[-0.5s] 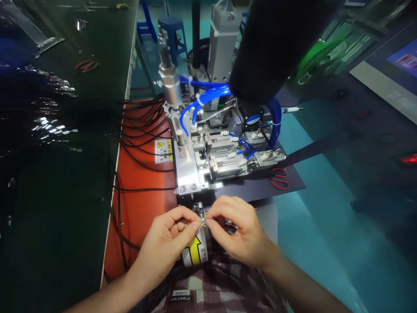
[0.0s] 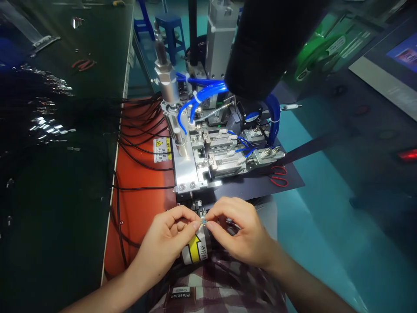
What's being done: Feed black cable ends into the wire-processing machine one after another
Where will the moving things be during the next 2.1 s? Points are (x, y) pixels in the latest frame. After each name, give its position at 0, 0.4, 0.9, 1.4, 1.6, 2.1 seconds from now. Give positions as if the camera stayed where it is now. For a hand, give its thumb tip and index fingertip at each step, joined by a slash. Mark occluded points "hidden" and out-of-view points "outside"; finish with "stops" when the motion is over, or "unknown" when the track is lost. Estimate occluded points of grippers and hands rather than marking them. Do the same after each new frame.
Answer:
left hand: (204, 220)/(200, 228) (204, 226)/(201, 232) (201, 217)/(196, 227) (202, 219)/(197, 226) (202, 219)/(200, 225) (198, 214)/(194, 220)
right hand: (210, 221)/(209, 226) (209, 226)/(214, 230) (210, 215)/(207, 220) (206, 220)/(205, 226) (203, 219)/(206, 226) (202, 217)/(207, 226)

